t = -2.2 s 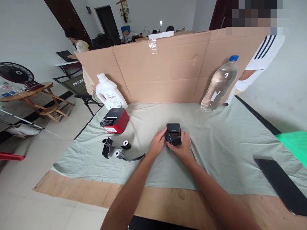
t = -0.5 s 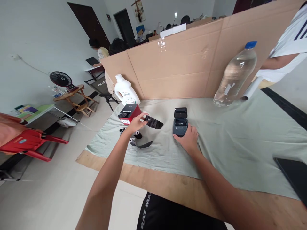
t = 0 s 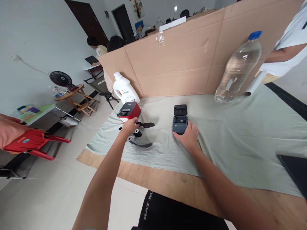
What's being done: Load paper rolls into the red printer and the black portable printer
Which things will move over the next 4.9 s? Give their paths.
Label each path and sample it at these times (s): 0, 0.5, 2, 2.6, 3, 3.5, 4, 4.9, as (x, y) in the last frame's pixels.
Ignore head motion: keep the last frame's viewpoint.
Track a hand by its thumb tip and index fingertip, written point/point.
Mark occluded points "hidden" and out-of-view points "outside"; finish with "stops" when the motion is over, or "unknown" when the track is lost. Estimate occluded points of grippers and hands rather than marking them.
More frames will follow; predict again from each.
black portable printer: (180, 121) (180, 121) (180, 121) (180, 121) (180, 124) (179, 126) (179, 125) (239, 122)
black paper roll: (138, 133) (138, 133) (179, 121) (180, 121) (180, 124) hidden hidden hidden
left hand: (139, 125)/(138, 123) (140, 123)/(140, 117) (181, 132)/(176, 124) (182, 134)/(178, 125) (182, 137)/(184, 132) (182, 139)/(187, 139) (184, 143)/(189, 144) (187, 145)/(196, 135)
right hand: (175, 131)/(187, 121) (175, 131)/(188, 121) (181, 115)/(179, 114) (183, 117)/(183, 114) (184, 114)/(182, 112) (180, 118)/(180, 114) (173, 126)/(180, 116) (212, 119)/(222, 106)

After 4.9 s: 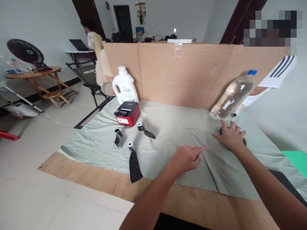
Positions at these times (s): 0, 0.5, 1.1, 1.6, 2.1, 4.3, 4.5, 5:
red printer with black lid: (127, 113) (126, 113) (138, 98) (189, 128) (188, 130) hidden (187, 128) (187, 128)
black paper roll: hidden hidden hidden hidden hidden (150, 117) (126, 111) (133, 117)
left hand: (198, 156)/(207, 147) (113, 109)/(113, 107) (128, 99)/(129, 95) (182, 128)/(179, 121) (181, 131)/(177, 124) unknown
right hand: (212, 133)/(221, 121) (134, 120)/(135, 113) (133, 112)/(144, 93) (187, 139)/(198, 122) (185, 140)/(196, 125) (145, 113)/(148, 113) (127, 109)/(129, 105) (135, 126)/(136, 122)

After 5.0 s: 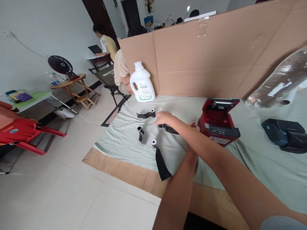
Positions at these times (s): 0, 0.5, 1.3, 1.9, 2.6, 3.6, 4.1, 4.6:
black paper roll: (161, 125) (210, 111) (213, 119) (222, 123) hidden hidden hidden hidden
right hand: (156, 124)/(156, 119) (212, 111)/(207, 110) (215, 121)/(210, 120) (235, 101)/(229, 98) (227, 126)/(224, 117) (230, 126)/(223, 117) stops

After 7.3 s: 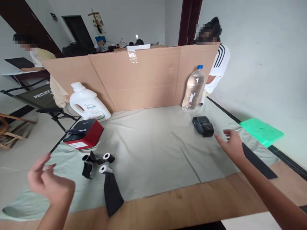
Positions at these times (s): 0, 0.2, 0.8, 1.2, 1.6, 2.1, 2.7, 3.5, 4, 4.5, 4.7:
black portable printer: (203, 126) (203, 126) (166, 138) (165, 140) (166, 143) (166, 143) (166, 137) (168, 135) (169, 138) (171, 143) (166, 136)
black paper roll: hidden hidden hidden hidden hidden hidden (166, 137) (118, 139) (118, 143) stops
black paper roll: (105, 170) (105, 170) (105, 170) (105, 170) (105, 170) (105, 170) (105, 170) (105, 170) (131, 151) (160, 131) (169, 132)
left hand: (59, 162)/(61, 149) (148, 152)/(153, 151) (158, 141)/(161, 135) (158, 143)/(160, 138) (155, 148)/(161, 141) (158, 143)/(161, 141) (162, 144)/(161, 140) (163, 144)/(160, 139) (163, 143)/(160, 139) (163, 143)/(159, 137) (164, 143)/(159, 133)
right hand: (215, 134)/(221, 131) (205, 129)/(216, 123) (163, 146)/(173, 130) (161, 148)/(173, 132) (173, 139)/(175, 130) (178, 140)/(176, 134) (166, 139)/(167, 137) (116, 140)/(116, 138) (99, 173)/(101, 170) (162, 133)/(163, 130) (171, 131)/(170, 129)

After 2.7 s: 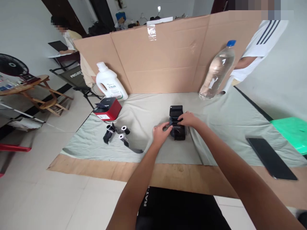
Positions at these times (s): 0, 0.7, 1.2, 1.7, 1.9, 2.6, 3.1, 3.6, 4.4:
black paper roll: (177, 122) (134, 117) (133, 121) stops
black paper roll: (123, 138) (123, 138) (144, 127) (171, 113) (180, 117) (178, 121) stops
left hand: (171, 127)/(171, 124) (172, 127)/(170, 123) (173, 126)/(171, 123) (172, 126)/(170, 120) (173, 126)/(170, 117) (172, 132)/(179, 130) stops
right hand: (176, 124)/(177, 122) (132, 117)/(132, 115) (118, 139)/(120, 137) (172, 113)/(174, 112) (182, 115)/(182, 113) (181, 118)/(178, 118) (182, 119)/(178, 118) (179, 117)/(175, 118) (180, 110)/(177, 107)

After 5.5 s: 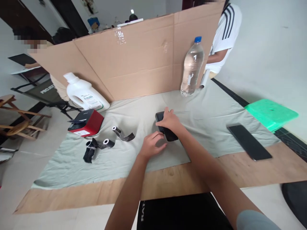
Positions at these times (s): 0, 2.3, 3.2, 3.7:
black portable printer: (166, 126) (188, 112) stops
red printer with black lid: hidden (95, 102) (155, 120) (157, 122)
left hand: (165, 142)/(165, 139) (84, 108)/(88, 108) (148, 127)/(145, 121) (144, 126)/(147, 122)
right hand: (157, 123)/(165, 111) (90, 116)/(102, 93) (154, 131)/(161, 114) (156, 132)/(165, 114)

